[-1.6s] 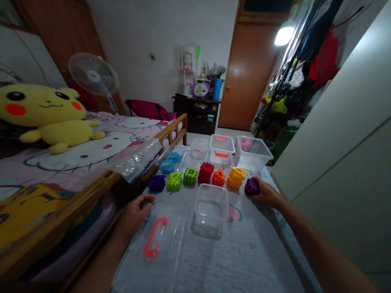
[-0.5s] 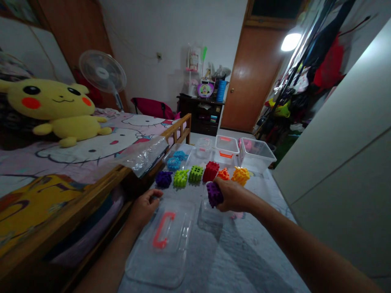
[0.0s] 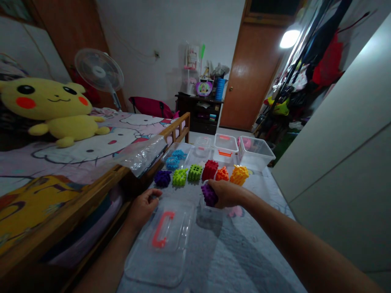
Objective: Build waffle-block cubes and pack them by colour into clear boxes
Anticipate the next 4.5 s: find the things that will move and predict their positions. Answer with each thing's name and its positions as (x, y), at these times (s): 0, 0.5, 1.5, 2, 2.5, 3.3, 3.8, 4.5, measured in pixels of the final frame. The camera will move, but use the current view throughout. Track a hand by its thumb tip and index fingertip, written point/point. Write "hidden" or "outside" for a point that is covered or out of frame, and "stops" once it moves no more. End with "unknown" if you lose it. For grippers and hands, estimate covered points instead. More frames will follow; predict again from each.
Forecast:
purple waffle-block stack: (209, 195) (213, 196) (219, 195) (220, 198) stops
small clear square box: (211, 212) (217, 208) (221, 204) (221, 204) (222, 204) (223, 201) (214, 199) (215, 199)
right hand: (215, 207)/(208, 192) (218, 204)/(211, 193) (222, 203)/(214, 193) (223, 193)/(219, 195) (217, 196)/(221, 201) (239, 214)/(232, 208) (228, 215)/(222, 207) (234, 210)/(232, 210)

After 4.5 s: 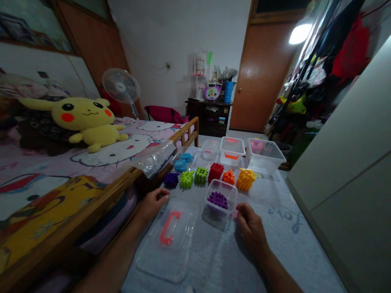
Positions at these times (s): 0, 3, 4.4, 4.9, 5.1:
small clear square box: (219, 202) (194, 144) stops
left hand: (169, 196)/(168, 195) (190, 146)/(193, 146) (217, 154)/(213, 147) stops

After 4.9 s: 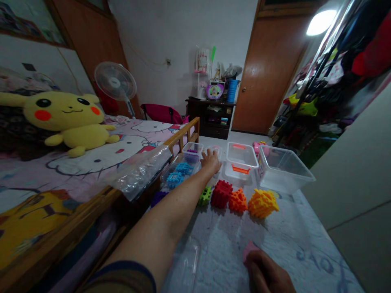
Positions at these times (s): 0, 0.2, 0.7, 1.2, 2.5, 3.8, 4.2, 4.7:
clear box with pink latches: (216, 159) (215, 159) (215, 158) (216, 158) (211, 151) outside outside outside
small clear lid with pale handle: (214, 152) (214, 152) (214, 152) (215, 152) (212, 145) (238, 289) (234, 287) (232, 285)
left hand: (221, 163)/(216, 153) (221, 163)/(215, 153) (222, 163)/(214, 152) (224, 161)/(212, 152) (220, 155)/(207, 144) outside/(227, 278) outside/(225, 290) outside/(190, 285)

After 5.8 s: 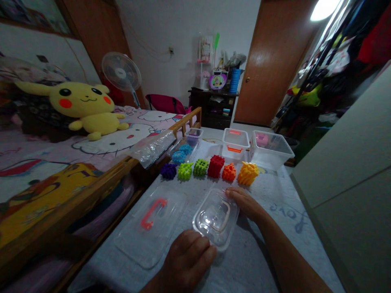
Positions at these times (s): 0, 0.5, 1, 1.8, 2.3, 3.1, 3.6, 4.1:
small clear lid with pale handle: (216, 216) (216, 217) (216, 217) (218, 216) (195, 203) (165, 209) (157, 213) (157, 210)
left hand: (208, 255)/(216, 251) (203, 251)/(210, 249) (203, 254)/(211, 251) (221, 242)/(217, 208) (193, 221)/(187, 195) (156, 210)/(159, 203) (150, 223)/(135, 207) (185, 235)/(183, 211)
right hand: (226, 193)/(224, 197) (224, 193)/(224, 198) (224, 193)/(222, 195) (225, 193)/(220, 191) (227, 193)/(223, 190) (228, 190)/(224, 189) (226, 192)/(224, 192) (232, 187)/(230, 190)

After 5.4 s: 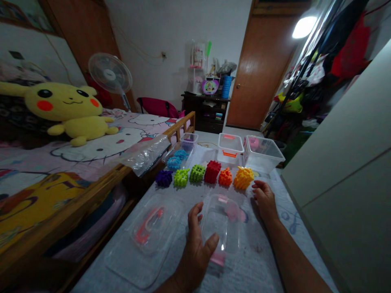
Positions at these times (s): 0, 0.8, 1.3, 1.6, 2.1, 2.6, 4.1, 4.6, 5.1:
clear box with pink latches: (221, 229) (218, 228) (218, 228) (218, 228) (219, 228) (214, 234) (218, 226) stops
loose yellow waffle-block bunch: (245, 174) (241, 174) (242, 174) (242, 174) (243, 172) (213, 225) (214, 236) stops
left hand: (213, 233)/(201, 206) (210, 231)/(200, 206) (211, 230)/(202, 206) (211, 230)/(202, 207) (210, 231)/(202, 208) (216, 255)/(205, 215) (214, 249)/(203, 215) (212, 246)/(202, 215) (211, 243)/(203, 214)

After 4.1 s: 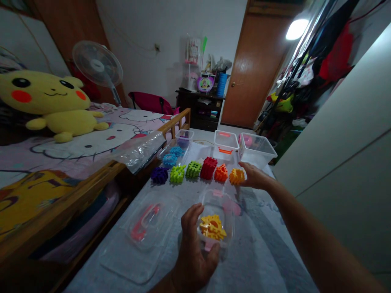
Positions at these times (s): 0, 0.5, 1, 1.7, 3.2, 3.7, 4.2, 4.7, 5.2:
yellow waffle-block stack: (237, 177) (235, 177) (232, 181) (216, 207) (212, 211) (212, 211) (213, 215) (211, 212) (213, 211)
left hand: (212, 241)/(201, 209) (209, 239)/(200, 209) (209, 236)/(200, 209) (211, 232)/(217, 226) (211, 233)/(216, 227) (207, 230)/(208, 218) (204, 229)/(204, 215) (199, 227)/(199, 213) (195, 221)/(194, 204)
right hand: (241, 182)/(237, 167) (235, 183)/(234, 175) (233, 191)/(229, 178) (212, 205)/(212, 204) (213, 206)/(211, 205) (215, 203)/(210, 202) (214, 210)/(210, 206) (222, 220)/(210, 209) (229, 212)/(224, 201)

